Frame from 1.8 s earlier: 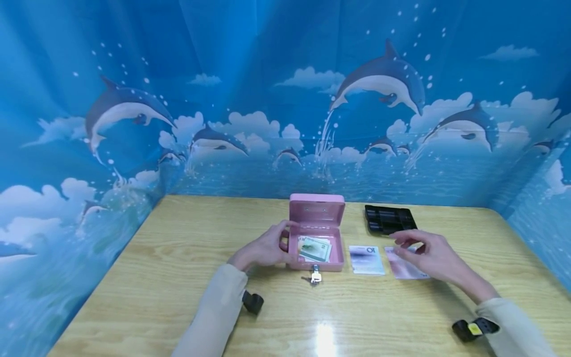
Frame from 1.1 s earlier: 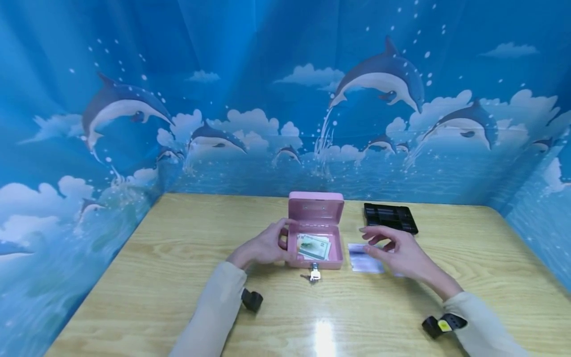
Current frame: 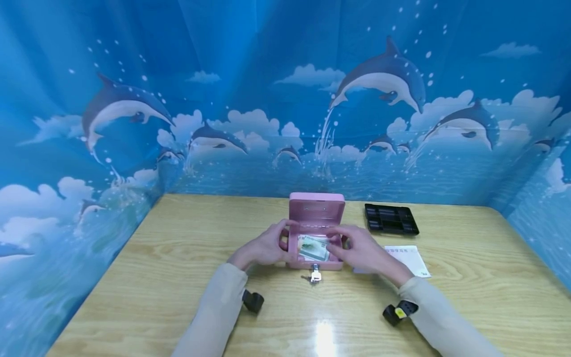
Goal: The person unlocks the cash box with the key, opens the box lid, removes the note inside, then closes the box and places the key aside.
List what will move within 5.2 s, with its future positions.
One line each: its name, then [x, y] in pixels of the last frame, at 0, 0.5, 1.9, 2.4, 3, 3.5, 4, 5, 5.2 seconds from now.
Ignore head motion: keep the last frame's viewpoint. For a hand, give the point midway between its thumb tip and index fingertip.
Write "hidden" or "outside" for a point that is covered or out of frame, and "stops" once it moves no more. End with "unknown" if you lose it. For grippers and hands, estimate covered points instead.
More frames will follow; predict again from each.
green folded banknote: [313, 248] [313, 247] [318, 248] [321, 245] [343, 237] [366, 241] [398, 244] [453, 265] [449, 264]
right hand: [324, 243] [320, 245] [324, 251] [328, 243] [347, 233] [371, 234] [402, 233] [450, 254] [448, 255]

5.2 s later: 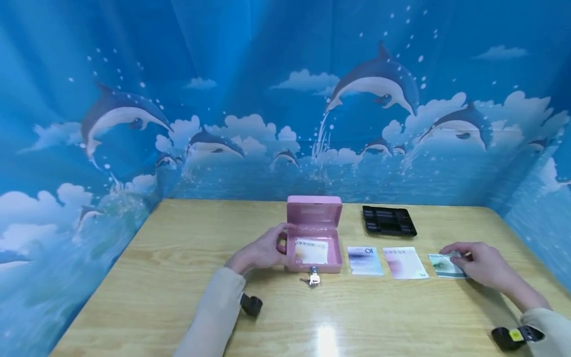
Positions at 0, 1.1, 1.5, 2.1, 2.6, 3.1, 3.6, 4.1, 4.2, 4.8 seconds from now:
right hand: [446, 256] [417, 241] [388, 247] [359, 247] [337, 248] [320, 244] [314, 249] [315, 249] [316, 250] [325, 246]

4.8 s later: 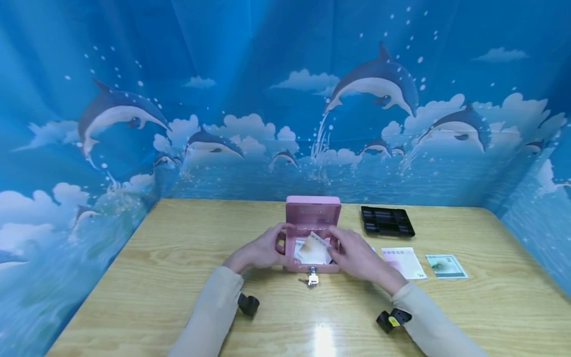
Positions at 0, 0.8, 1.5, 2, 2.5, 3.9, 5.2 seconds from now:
white and tan folded banknote: [314, 249] [336, 241] [366, 247] [412, 250] [448, 253] [487, 267] [488, 270]
right hand: [324, 247] [340, 230] [374, 233] [415, 232] [452, 237] [487, 249] [485, 250]

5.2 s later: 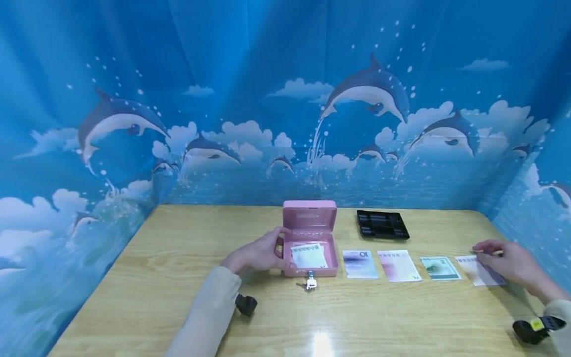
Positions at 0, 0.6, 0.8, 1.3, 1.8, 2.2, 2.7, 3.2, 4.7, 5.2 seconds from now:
pale green-white folded banknote: [309, 256] [309, 256] [309, 256] [309, 256] [309, 256] [309, 256] [308, 256] [310, 256] [312, 257] [320, 253]
right hand: [477, 251] [446, 239] [430, 240] [380, 246] [338, 250] [319, 250] [313, 252] [313, 253] [319, 255] [325, 244]

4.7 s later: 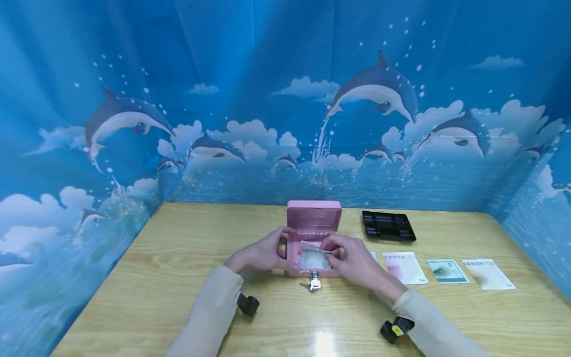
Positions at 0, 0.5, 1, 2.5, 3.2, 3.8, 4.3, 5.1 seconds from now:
pale green-white folded banknote: [316, 258] [325, 254] [335, 247] [373, 295] [373, 301] stops
red-pink folded banknote: [307, 246] [307, 246] [307, 246] [307, 246] [307, 246] [307, 246] [307, 246] [316, 256]
right hand: [323, 256] [330, 245] [341, 236] [373, 284] [370, 288] [351, 260] [323, 257] [317, 252]

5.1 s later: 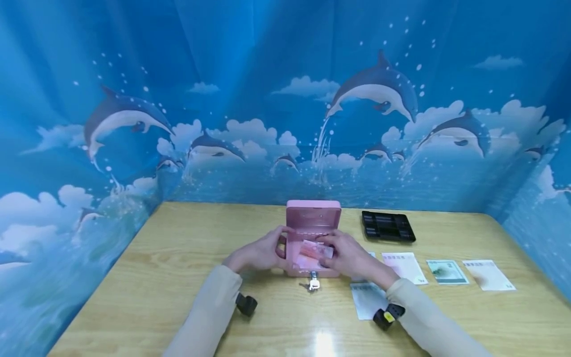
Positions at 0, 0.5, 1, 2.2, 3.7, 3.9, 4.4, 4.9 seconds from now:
red-pink folded banknote: [314, 255] [313, 253] [313, 258] [321, 245] [393, 272] [403, 279] [414, 290] [420, 299]
right hand: [316, 252] [318, 252] [319, 258] [325, 236] [394, 255] [402, 262] [411, 274] [418, 284]

